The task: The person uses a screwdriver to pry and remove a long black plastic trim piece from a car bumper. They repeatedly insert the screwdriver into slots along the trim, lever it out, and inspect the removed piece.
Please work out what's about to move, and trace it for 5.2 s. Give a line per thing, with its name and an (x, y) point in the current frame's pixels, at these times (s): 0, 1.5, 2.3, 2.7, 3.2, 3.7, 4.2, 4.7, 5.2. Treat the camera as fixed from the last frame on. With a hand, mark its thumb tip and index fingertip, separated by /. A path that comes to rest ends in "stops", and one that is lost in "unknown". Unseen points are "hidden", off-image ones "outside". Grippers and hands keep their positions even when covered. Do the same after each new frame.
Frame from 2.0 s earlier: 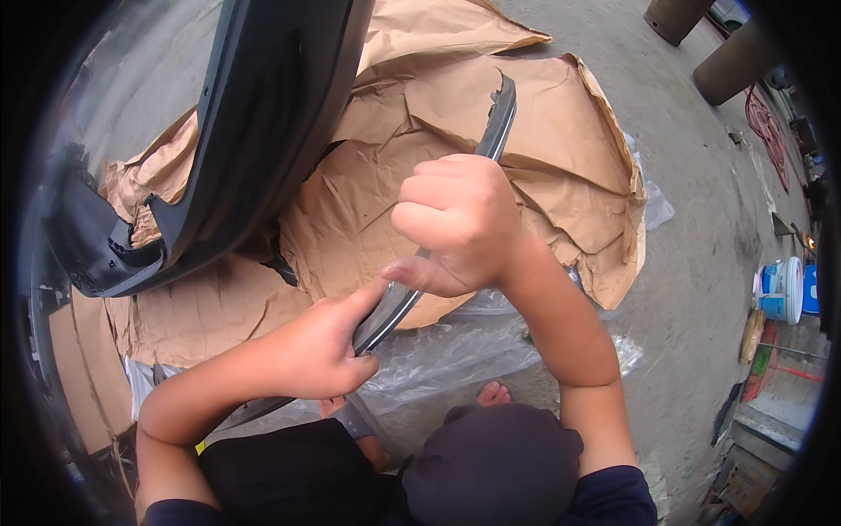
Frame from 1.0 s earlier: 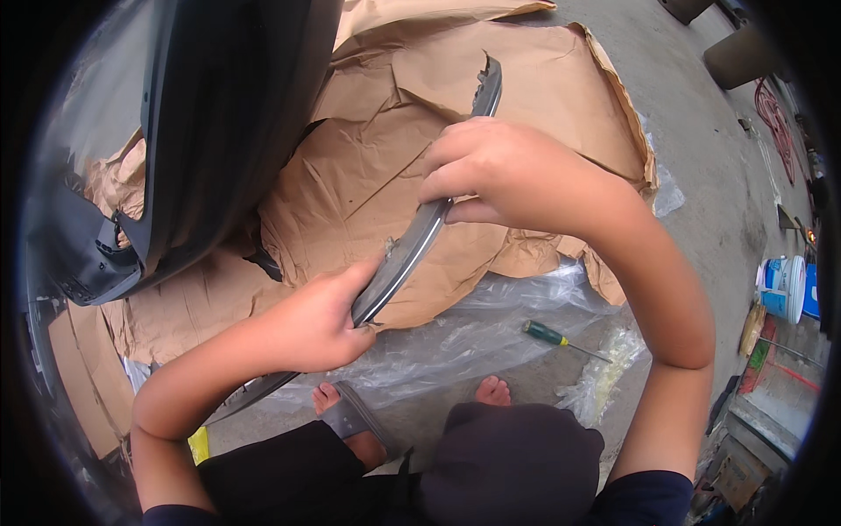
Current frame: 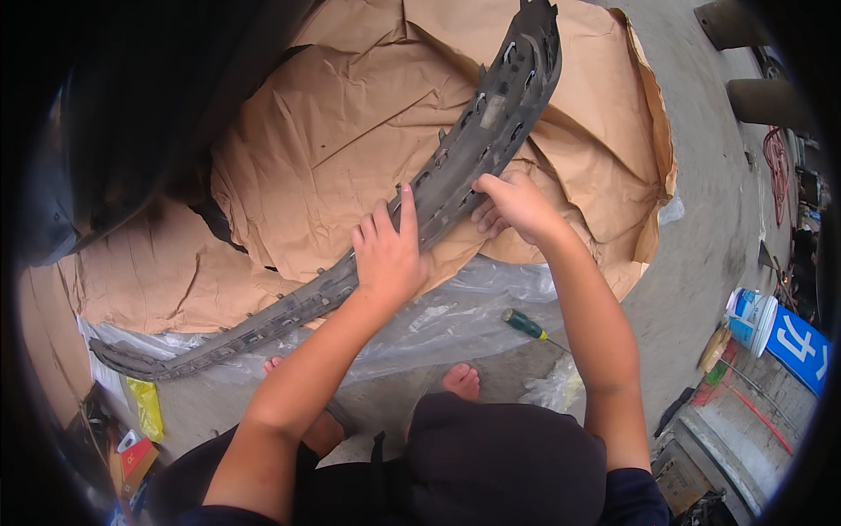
long black plastic trim piece: (361, 263) (395, 261) (402, 262) (399, 258) (390, 258) (405, 256) (414, 264) (412, 269) (410, 260)
green and yellow screwdriver: (543, 335) (543, 335) (543, 335) (543, 335) (556, 342) (558, 253) (521, 227) (508, 213) (590, 216)
left hand: (411, 246)/(402, 185) (475, 225)/(484, 212) (476, 232)/(475, 213) (472, 226)/(475, 212) (474, 218)/(477, 207) (486, 214)/(488, 203) (496, 219)/(494, 209) (491, 224)/(489, 210) (486, 224)/(485, 208)
right hand: (475, 179)/(472, 196) (496, 201)/(498, 214) (501, 211)/(503, 219) (507, 222)/(521, 237) (546, 337)/(556, 319) (583, 297)/(580, 243) (530, 246)/(536, 234) (511, 214)/(518, 213) (609, 245)/(617, 216)

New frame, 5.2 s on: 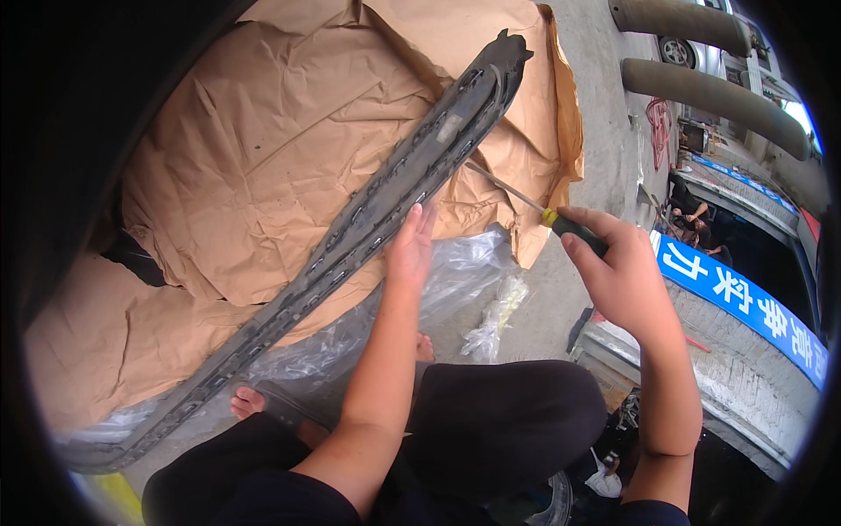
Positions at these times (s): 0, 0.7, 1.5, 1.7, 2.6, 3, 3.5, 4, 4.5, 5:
long black plastic trim piece: (344, 250) (317, 272) (301, 289) (307, 287) (319, 281) (323, 279) (323, 278) (323, 275) (323, 275) (315, 279)
green and yellow screwdriver: (541, 212) (511, 257) (455, 264) (446, 244) (439, 249) (438, 264) (439, 261) (430, 244) (422, 238) (423, 241)
left hand: (417, 205)/(410, 189) (411, 199)/(414, 189) (344, 251)/(362, 237) (354, 245)/(378, 232) (365, 251)/(387, 237) (363, 251)/(378, 238) (361, 251)/(387, 239) (359, 257)/(383, 239) (357, 261)/(377, 242) (352, 256)/(373, 236)
right hand: (569, 240)/(567, 215) (538, 275)/(536, 245) (491, 267)/(483, 243) (483, 242)/(481, 228) (465, 251)/(465, 243) (470, 274)/(468, 260) (465, 266)/(464, 254) (451, 244)/(452, 236) (450, 239)/(445, 241) (441, 242)/(442, 233)

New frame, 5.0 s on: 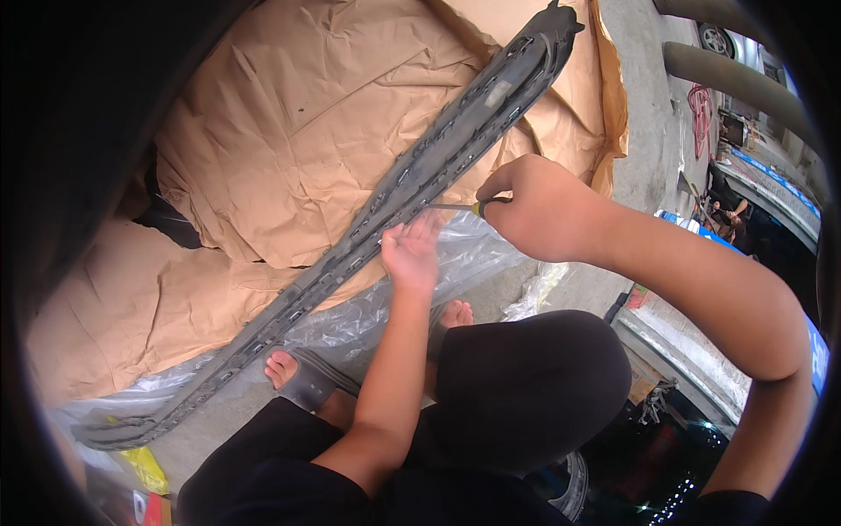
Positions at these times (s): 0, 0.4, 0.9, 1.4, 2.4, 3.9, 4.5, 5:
long black plastic trim piece: (357, 245) (340, 251) (332, 253) (332, 301) (332, 307) (361, 305) (378, 306) (369, 263)
green and yellow screwdriver: (473, 208) (544, 235) (516, 228) (516, 228) (516, 228) hidden hidden hidden
left hand: (395, 222)/(417, 204) (410, 227)/(424, 222) (322, 282)/(317, 226) (322, 352)/(331, 277) (339, 349)/(332, 301) (377, 325)/(332, 291) (392, 355)/(419, 324) (381, 306)/(389, 285)
right hand: (492, 209)/(492, 202) (574, 250)/(558, 231) (393, 225)/(388, 221) (417, 260)/(420, 242) (397, 311)/(381, 254) (429, 290)/(420, 263) (452, 298)/(445, 280) (510, 244)/(505, 217)

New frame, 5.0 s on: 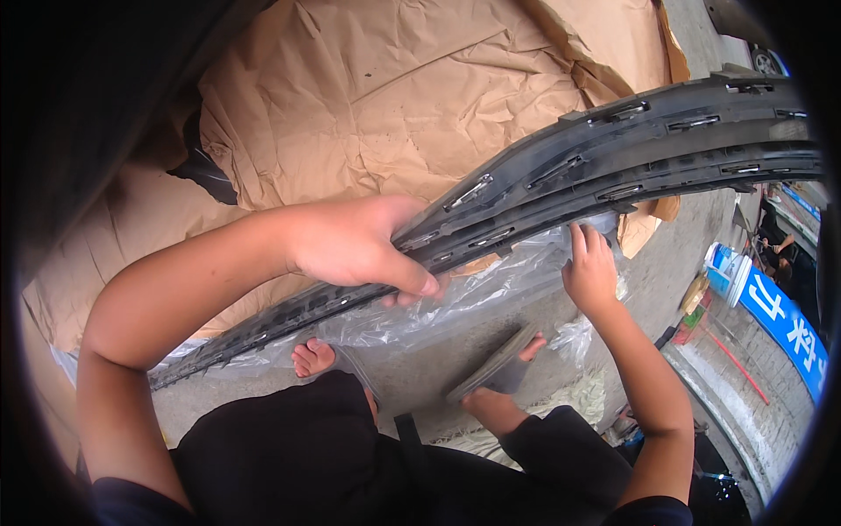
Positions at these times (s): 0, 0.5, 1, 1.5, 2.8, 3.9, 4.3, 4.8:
long black plastic trim piece: (427, 247) (425, 249) (437, 259) (453, 277) (353, 250) (492, 240) (487, 244) (438, 278)
green and yellow screwdriver: hidden hidden (613, 365) (562, 334) hidden (525, 268) stops
left hand: (436, 297)/(447, 275) (435, 322)/(472, 281) (451, 306)/(473, 283) (476, 321)/(471, 305) (472, 266)/(463, 242) (408, 297)/(424, 259) (416, 297)/(454, 172) (424, 312)/(396, 223)
right hand: (573, 256)/(572, 225) (588, 247)/(591, 236) (595, 400)/(603, 355) (550, 331)/(535, 328) (527, 182)/(498, 144) (565, 277)/(535, 195) (565, 227)/(505, 196) (573, 235)/(532, 234)

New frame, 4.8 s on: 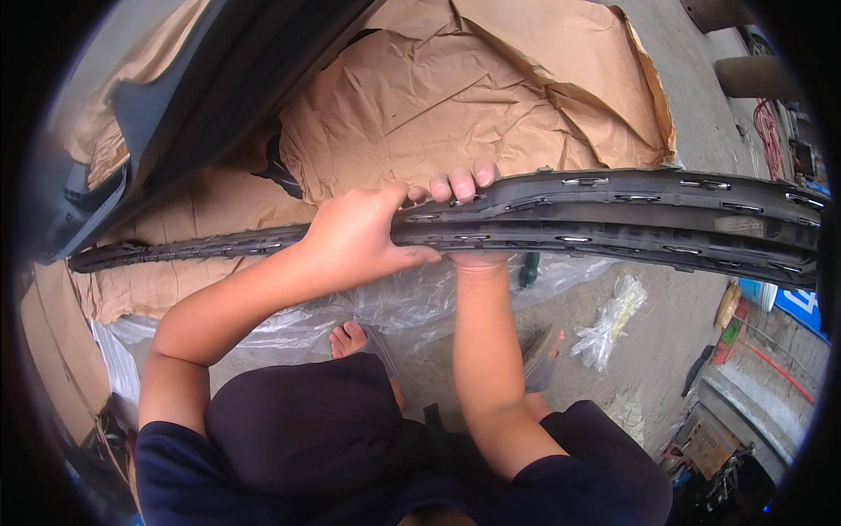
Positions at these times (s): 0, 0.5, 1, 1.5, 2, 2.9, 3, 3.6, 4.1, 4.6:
long black plastic trim piece: (434, 226) (428, 246) (425, 257) (430, 255) (427, 224) (351, 243) (352, 241) (365, 242) (397, 234) (427, 246)
left hand: (428, 261)/(409, 199) (419, 285)/(401, 237) (420, 298)/(416, 229) (423, 298)/(421, 211) (425, 264)/(409, 205) (438, 246)/(423, 206) (436, 247)/(422, 207) (422, 251)/(409, 214) (423, 257)/(409, 223) (402, 279)/(395, 244)
right hand: (527, 187)/(485, 180) (511, 210)/(501, 220) (534, 222)/(509, 209) (555, 225)/(520, 193) (553, 169)/(490, 145) (474, 232)/(469, 198) (472, 234)/(465, 200) (458, 240)/(448, 201) (516, 230)/(499, 173) (582, 192)/(584, 164)

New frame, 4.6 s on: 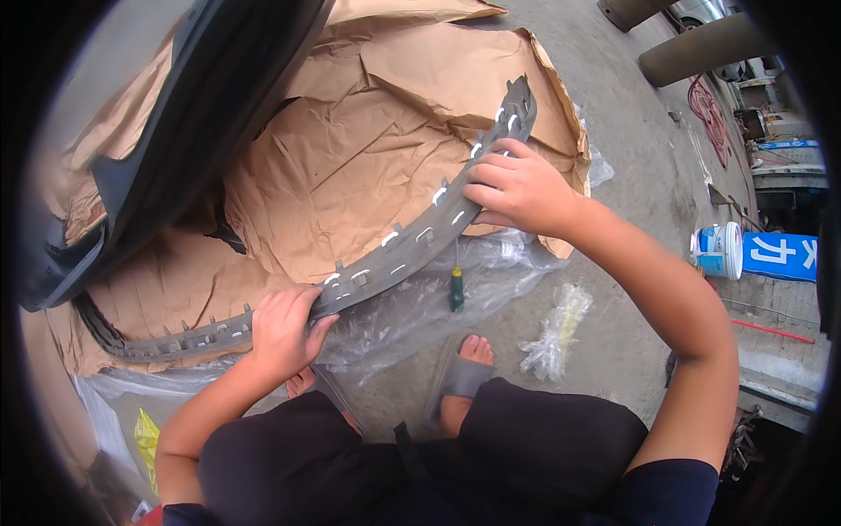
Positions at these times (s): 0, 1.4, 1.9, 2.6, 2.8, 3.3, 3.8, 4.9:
long black plastic trim piece: (342, 289) (405, 199) (399, 185) (450, 177) (467, 179) (449, 200) (446, 207) (418, 210)
green and yellow screwdriver: (456, 272) (419, 275) (540, 185) (545, 159) (600, 210) (580, 252) (587, 244) (541, 248)
left hand: (330, 320)/(317, 291) (431, 135)/(455, 171) (436, 143)/(451, 169) (531, 132)/(530, 126) (543, 138)/(535, 141) (539, 110)/(519, 126) (535, 107)/(518, 112) (532, 105)/(522, 136)
right hand: (481, 217)/(475, 191) (424, 312)/(433, 282) (524, 202)/(523, 188) (539, 180)/(534, 161) (603, 236)/(603, 200) (609, 289)/(606, 248) (611, 281)/(605, 243) (565, 275)/(551, 254)

